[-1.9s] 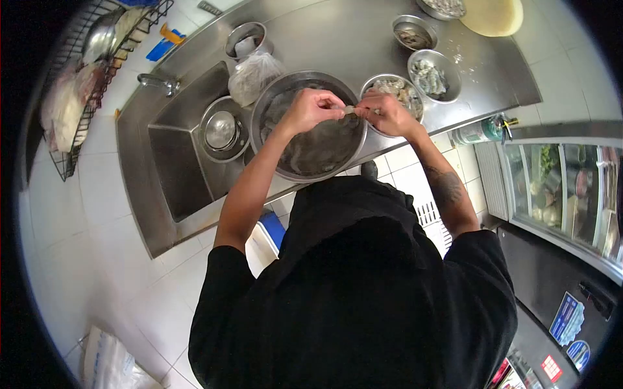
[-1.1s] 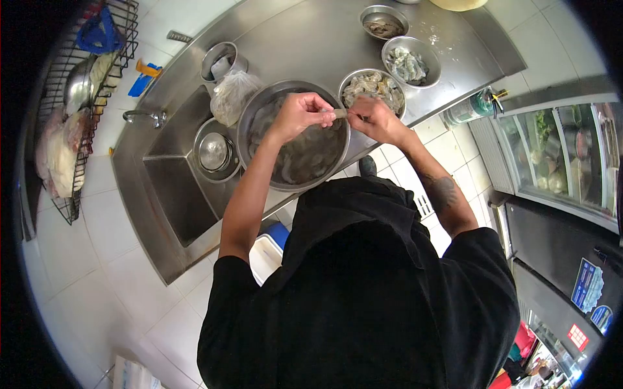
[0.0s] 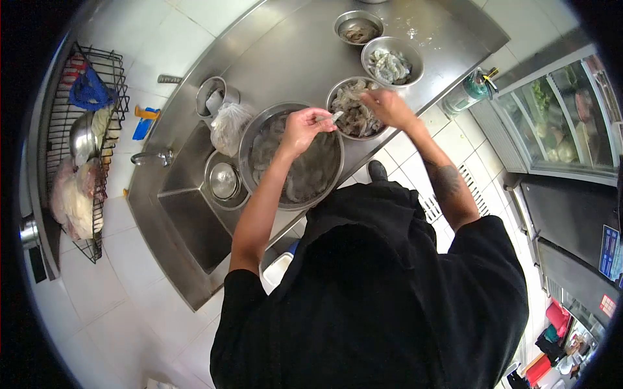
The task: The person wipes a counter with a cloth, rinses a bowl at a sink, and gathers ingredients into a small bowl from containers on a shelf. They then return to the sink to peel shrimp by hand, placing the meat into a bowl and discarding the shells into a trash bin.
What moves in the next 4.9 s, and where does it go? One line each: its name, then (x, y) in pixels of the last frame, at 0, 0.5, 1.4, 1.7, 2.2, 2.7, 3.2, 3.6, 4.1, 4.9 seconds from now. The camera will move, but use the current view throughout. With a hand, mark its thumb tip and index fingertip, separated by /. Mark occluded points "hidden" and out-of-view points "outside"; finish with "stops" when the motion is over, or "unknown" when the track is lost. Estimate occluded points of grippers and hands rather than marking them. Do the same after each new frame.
raw grey shrimp: (337, 116) (350, 114) (373, 104) (374, 108) (357, 105) (362, 101) hidden hidden hidden hidden
raw grey shrimp: hidden hidden hidden hidden hidden hidden hidden hidden (270, 159) (301, 132)
left hand: (330, 117)/(330, 114) (348, 122)/(343, 114) (348, 94)/(346, 95) (362, 103)/(357, 94) (350, 101)/(351, 97) (361, 99)/(363, 95) (331, 100)/(324, 94) (277, 162)/(273, 157) (263, 141)/(276, 143) (297, 130)/(296, 127)
right hand: (361, 99)/(365, 99) (348, 111)/(348, 114) (382, 106)/(380, 103) (386, 108)/(386, 107) (369, 105)/(367, 103) (375, 103)/(367, 97) (404, 63)/(406, 57) (341, 124)/(340, 120) (280, 155)/(266, 142) (306, 139)/(308, 131)

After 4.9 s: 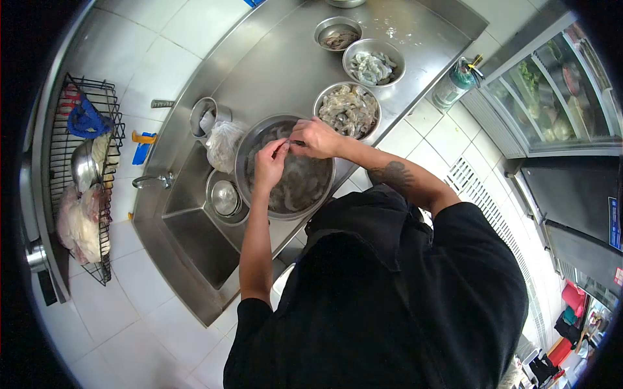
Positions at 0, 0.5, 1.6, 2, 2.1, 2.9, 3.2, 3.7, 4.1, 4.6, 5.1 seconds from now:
raw grey shrimp: (290, 142) (290, 130) (292, 132) (315, 131) (315, 136) (330, 118) (342, 115) (366, 98) hidden hidden hidden
left hand: (286, 141)/(285, 138) (295, 129)/(291, 120) (287, 141)/(282, 140) (315, 135)/(311, 132) (318, 137)/(314, 131) (329, 129)/(323, 125) (339, 118)/(335, 114) (331, 107)/(328, 103) (284, 157)/(281, 158) (285, 173)/(285, 168) (266, 161)/(269, 157)
right hand: (295, 149)/(296, 141) (325, 119)/(333, 109) (338, 109)/(341, 109) (315, 125)/(319, 129) (318, 125)/(321, 129) (336, 112)/(337, 113) (341, 108)/(340, 109) (369, 98)/(368, 98) (366, 82)/(368, 79) (299, 163)/(301, 158) (277, 166)/(274, 156)

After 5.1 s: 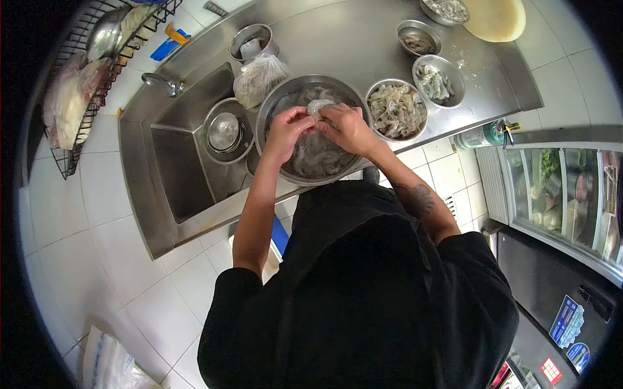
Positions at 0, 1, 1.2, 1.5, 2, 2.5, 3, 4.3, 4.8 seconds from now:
raw grey shrimp: (315, 113) (357, 90) (367, 106) (369, 119) (367, 115) (365, 109) (384, 116) (408, 116) (409, 122)
left hand: (314, 115)/(317, 113) (354, 91)/(349, 88) (358, 99)/(359, 105) (369, 112)/(371, 114) (358, 114)/(360, 111) (359, 107)/(357, 105) (381, 120)/(379, 112) (397, 121)/(393, 115) (404, 122)/(409, 115)
right hand: (322, 125)/(323, 114) (367, 111)/(372, 110) (377, 112)/(383, 90) (381, 118)/(382, 113) (379, 119)/(384, 123) (405, 106)/(411, 114) (384, 107)/(384, 113) (416, 104)/(416, 112) (411, 112)/(409, 110)

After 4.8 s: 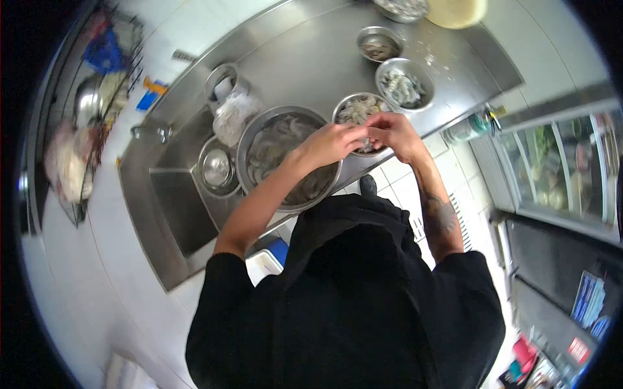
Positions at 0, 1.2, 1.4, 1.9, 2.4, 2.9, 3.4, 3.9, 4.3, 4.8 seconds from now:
raw grey shrimp: (367, 139) (370, 113) (364, 111) hidden hidden hidden hidden hidden hidden hidden
raw grey shrimp: hidden hidden hidden hidden (275, 148) (294, 128) (338, 121) (330, 130) (321, 138) (307, 123)
left hand: (361, 140)/(365, 132) (371, 116)/(371, 100) (363, 107)/(365, 106) (339, 124)/(333, 115) (276, 146)/(272, 146) (291, 125)/(291, 124) (335, 113)/(332, 104) (326, 132)/(325, 124) (316, 138)/(314, 135) (299, 131)/(297, 129)
right hand: (368, 128)/(366, 127) (381, 110)/(379, 105) (368, 113)/(367, 107) (417, 88)/(419, 76) (319, 140)/(318, 134) (303, 135)/(304, 125) (343, 122)/(347, 121) (344, 126)/(342, 108) (335, 136)/(336, 133) (367, 115)/(374, 121)

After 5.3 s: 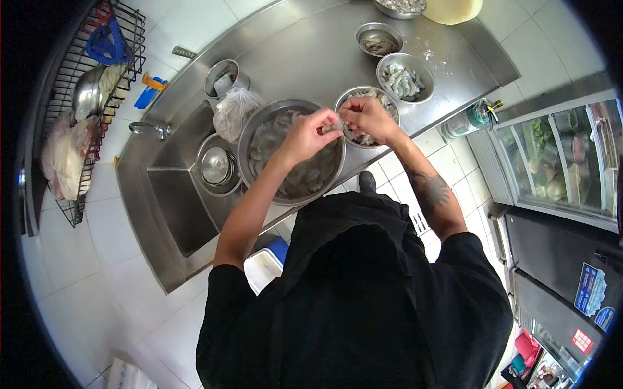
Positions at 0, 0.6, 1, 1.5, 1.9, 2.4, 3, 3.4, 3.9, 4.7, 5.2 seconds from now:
raw grey shrimp: (342, 126) (341, 128) (338, 132) (340, 134) (350, 129) (388, 106) hidden hidden hidden hidden hidden
raw grey shrimp: hidden hidden hidden hidden hidden hidden hidden (295, 150) (287, 139) (321, 129) (322, 138)
left hand: (339, 127)/(334, 122) (342, 135)/(340, 122) (345, 138)/(342, 124) (350, 139)/(345, 128) (349, 139)/(334, 133) (352, 134)/(343, 127) (295, 141)/(292, 134) (295, 152)/(290, 143) (290, 138)/(288, 139) (316, 130)/(317, 127) (310, 139)/(312, 135)
right hand: (340, 114)/(339, 117) (343, 116)/(343, 120) (343, 122)/(342, 125) (348, 123)/(347, 122) (351, 119)/(352, 117) (388, 108)/(387, 107) (377, 103)/(378, 100) (308, 143)/(307, 137) (298, 143)/(296, 135) (335, 129)/(334, 125) (334, 133)/(338, 133)

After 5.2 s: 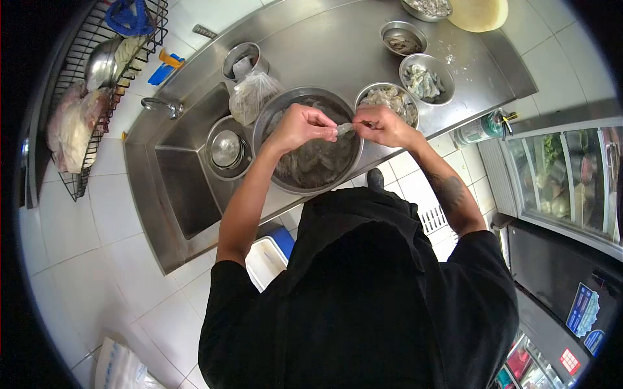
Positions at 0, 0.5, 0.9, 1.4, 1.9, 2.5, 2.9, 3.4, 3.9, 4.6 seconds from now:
raw grey shrimp: (345, 128) (354, 127) (351, 122) (358, 125) (364, 121) (402, 120) (405, 117) (405, 123) (404, 126) (406, 117)
left hand: (333, 129)/(334, 125) (345, 126)/(345, 122) (346, 126)/(344, 122) (355, 131)/(352, 125) (361, 126)/(359, 121) (396, 125)/(401, 118) (399, 117)/(401, 111) (401, 124)/(402, 119) (396, 125)/(400, 121) (403, 121)/(406, 114)
right hand: (358, 125)/(361, 125) (384, 124)/(388, 124) (354, 116)/(357, 127) (356, 116)/(359, 127) (365, 112)/(369, 123) (403, 111)/(403, 121) (412, 110)/(412, 118) (406, 110)/(410, 120) (411, 118)/(409, 119) (414, 117)/(413, 115)

